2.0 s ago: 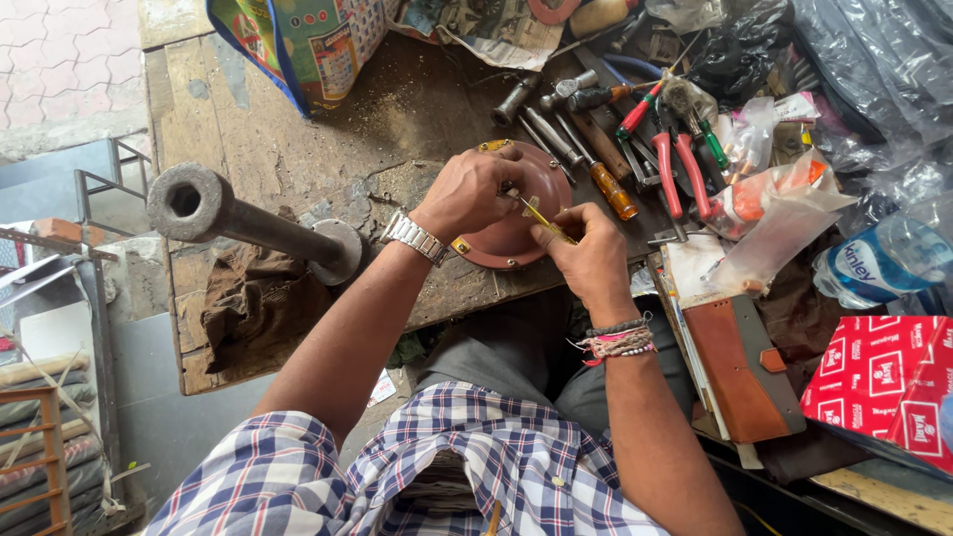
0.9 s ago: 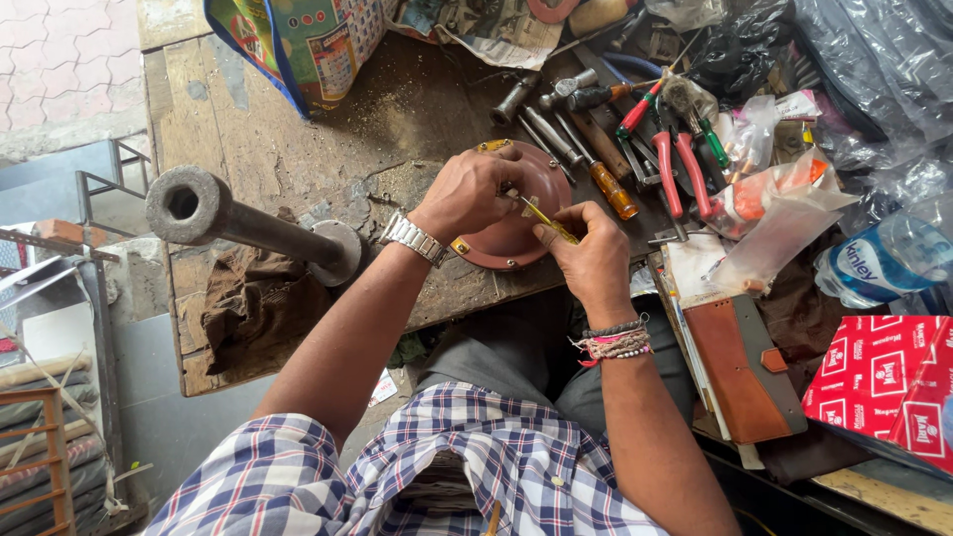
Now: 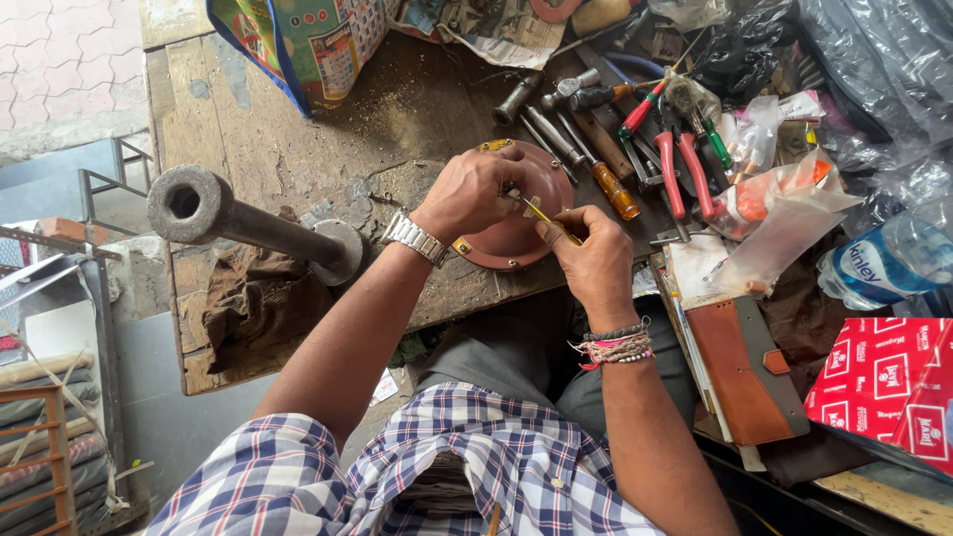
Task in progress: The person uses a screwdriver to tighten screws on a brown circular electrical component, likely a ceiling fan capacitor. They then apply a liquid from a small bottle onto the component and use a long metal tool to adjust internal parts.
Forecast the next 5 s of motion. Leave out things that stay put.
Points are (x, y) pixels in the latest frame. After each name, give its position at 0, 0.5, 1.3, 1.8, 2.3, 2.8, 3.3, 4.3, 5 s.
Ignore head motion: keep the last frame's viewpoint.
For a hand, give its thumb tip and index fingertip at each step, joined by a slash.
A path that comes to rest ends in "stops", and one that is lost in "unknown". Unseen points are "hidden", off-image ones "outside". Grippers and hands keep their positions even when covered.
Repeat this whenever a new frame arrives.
yellow tester screwdriver: (552, 225) (552, 225) (546, 224) (551, 225) (549, 226) (587, 313) (581, 315) stops
left hand: (513, 200)/(524, 189) (512, 199)/(521, 189) (511, 200)/(523, 189) (512, 199)/(524, 189) (509, 201)/(525, 184) (484, 227)/(484, 204) (496, 207)/(491, 201) (499, 206)/(496, 198) (480, 224)/(473, 185)
right hand: (539, 224)/(558, 222) (537, 223)/(554, 220) (545, 217)/(551, 226) (535, 220)/(556, 219) (540, 231)/(556, 223) (581, 326)/(587, 319) (573, 320)/(581, 314) stops

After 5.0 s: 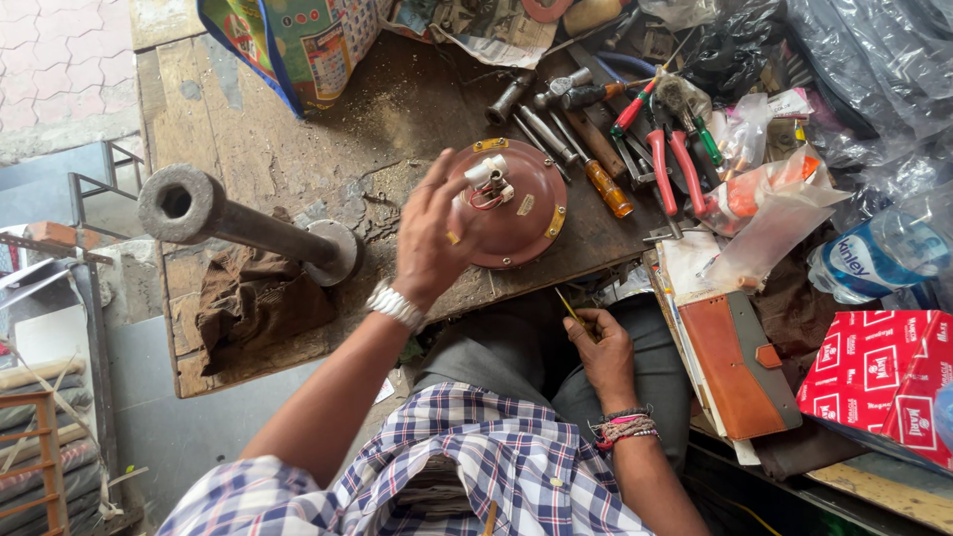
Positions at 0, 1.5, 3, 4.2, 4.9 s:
yellow tester screwdriver: (575, 316) (579, 287) (503, 263) (503, 259) (526, 260)
small grey connector piece: hidden (438, 224) (461, 238) (462, 237) (476, 225)
left hand: (474, 222)/(467, 184) (422, 222)/(440, 210) (452, 231)/(463, 227) (452, 230)/(461, 227) (459, 218)/(476, 219)
right hand: (568, 320)/(575, 314) (578, 312)/(588, 285) (512, 267)/(514, 255) (509, 274)/(506, 254) (528, 267)/(538, 253)

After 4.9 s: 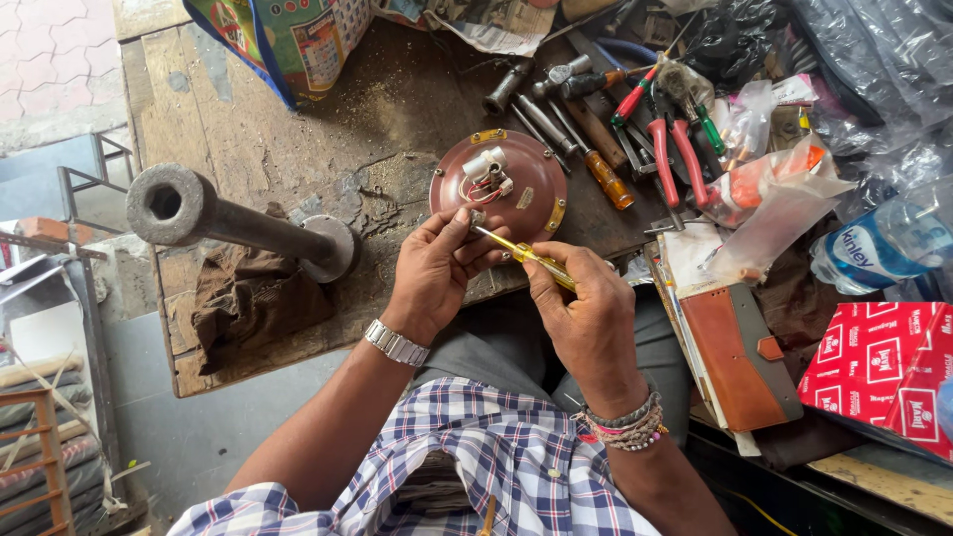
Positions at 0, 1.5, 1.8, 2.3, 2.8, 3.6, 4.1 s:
yellow tester screwdriver: (527, 256) (508, 247) (513, 249) (519, 254) (511, 249) (564, 222) (528, 236)
small grey connector piece: (475, 219) (465, 221) (459, 215) (465, 218) (465, 216) (455, 197) hidden
left hand: (458, 212)/(475, 213) (449, 215)/(460, 208) (447, 212)/(458, 205) (452, 213)/(463, 206) (450, 212)/(461, 206) (445, 195)/(453, 184) (496, 232)/(503, 215)
right hand: (529, 263)/(538, 249) (509, 269)/(506, 243) (512, 252)/(514, 224) (508, 259)/(523, 223) (523, 248)/(532, 219) (526, 232)/(528, 226) (530, 218)/(505, 206)

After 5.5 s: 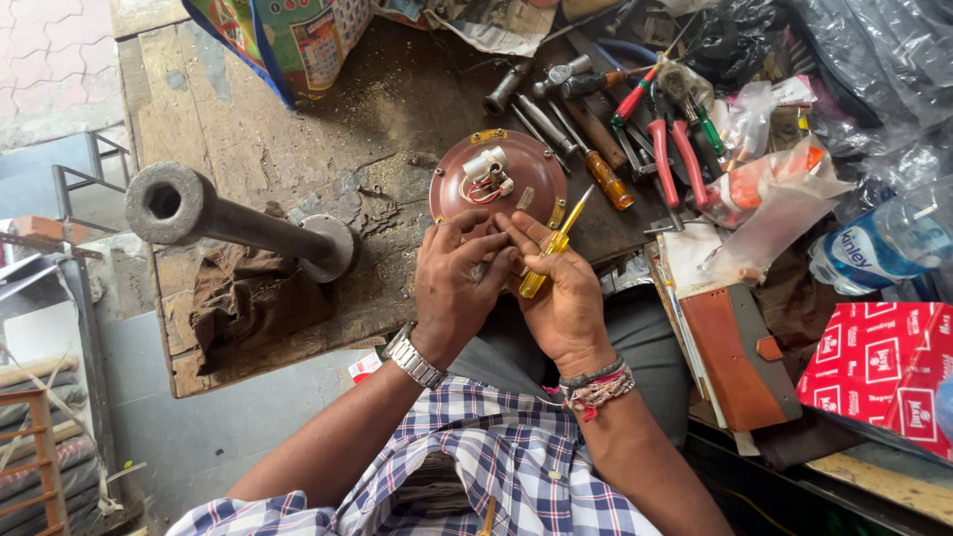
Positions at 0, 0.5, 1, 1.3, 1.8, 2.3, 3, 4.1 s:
yellow tester screwdriver: (552, 249) (547, 248) (536, 244) (561, 230) (532, 249) (580, 224) (548, 191) (542, 187)
left hand: (511, 251)/(506, 236) (511, 251)/(506, 237) (505, 259)/(495, 248) (492, 233)/(490, 229) (497, 234)/(508, 237) (490, 215)/(484, 192) (496, 199)/(489, 192) (494, 203)/(489, 191)
right hand: (538, 256)/(518, 216) (527, 262)/(514, 218) (516, 265)/(515, 213) (525, 240)/(523, 222) (509, 245)/(510, 227) (540, 232)/(541, 222) (513, 203)/(517, 194) (512, 196)/(516, 191)

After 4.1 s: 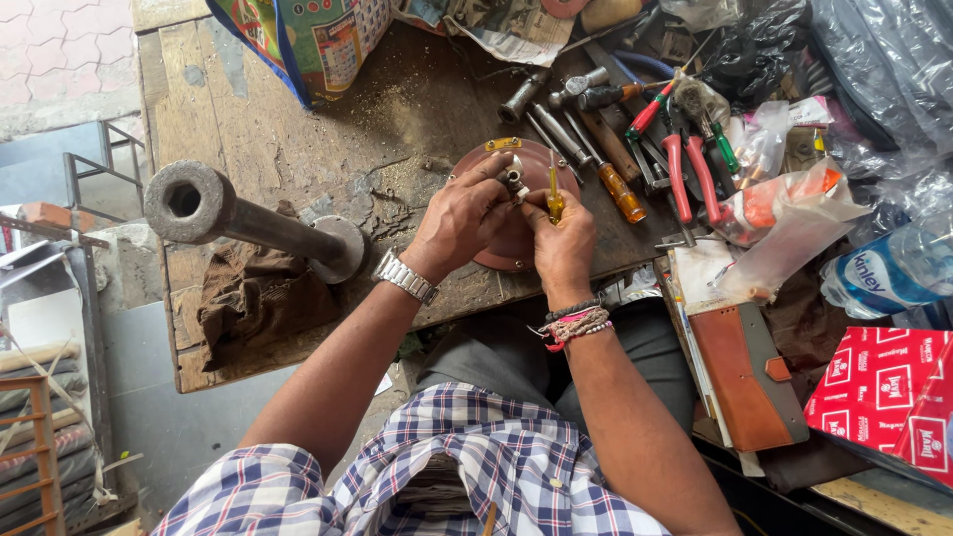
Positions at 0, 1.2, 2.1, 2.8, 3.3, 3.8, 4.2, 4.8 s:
yellow tester screwdriver: (554, 197) (548, 192) (543, 193) (547, 190) (549, 199) (573, 232) (567, 228) (562, 222)
left hand: (506, 212)/(502, 200) (508, 206)/(502, 200) (509, 207)/(503, 200) (516, 204)/(507, 196) stops
right hand: (524, 204)/(528, 200) (524, 198)/(533, 195) (523, 201)/(560, 200) (533, 197)/(566, 198) (527, 204)/(563, 207) (560, 232)/(570, 213) (561, 236)/(569, 217) (555, 230)/(563, 209)

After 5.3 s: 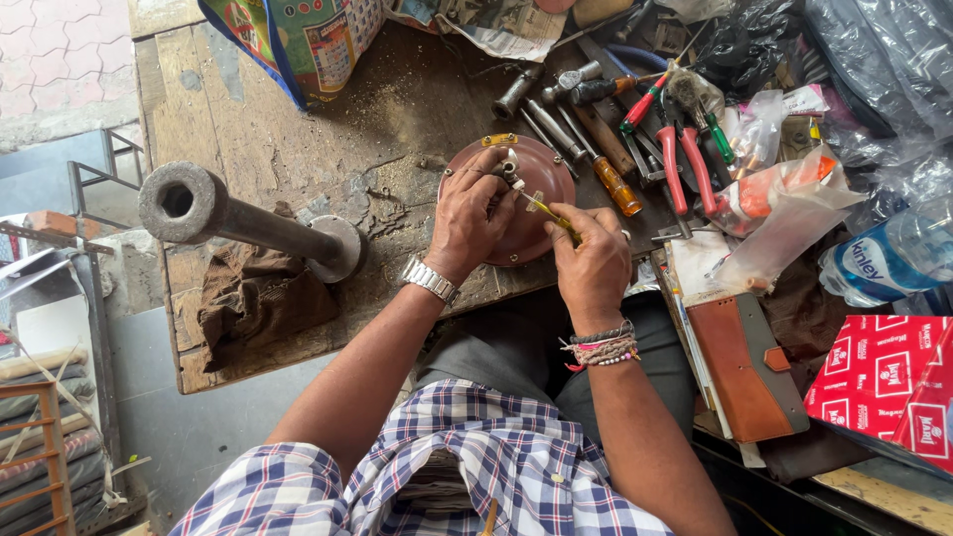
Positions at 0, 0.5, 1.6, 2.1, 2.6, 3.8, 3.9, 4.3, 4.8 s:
yellow tester screwdriver: (557, 217) (552, 213) (548, 209) (544, 217) (542, 219) (533, 219) stops
left hand: (516, 197)/(506, 193) (515, 195)/(505, 193) (518, 196)/(506, 192) (513, 197)/(505, 193) (501, 205)/(496, 198) (504, 211)/(495, 198) (496, 210)/(487, 195) (491, 211)/(492, 199) (491, 203)/(495, 191)
right hand: (547, 225)/(556, 205) (548, 223)/(555, 204) (548, 222)/(556, 203) (544, 223)/(552, 209) (541, 222)/(554, 226) (535, 222)/(539, 230) stops

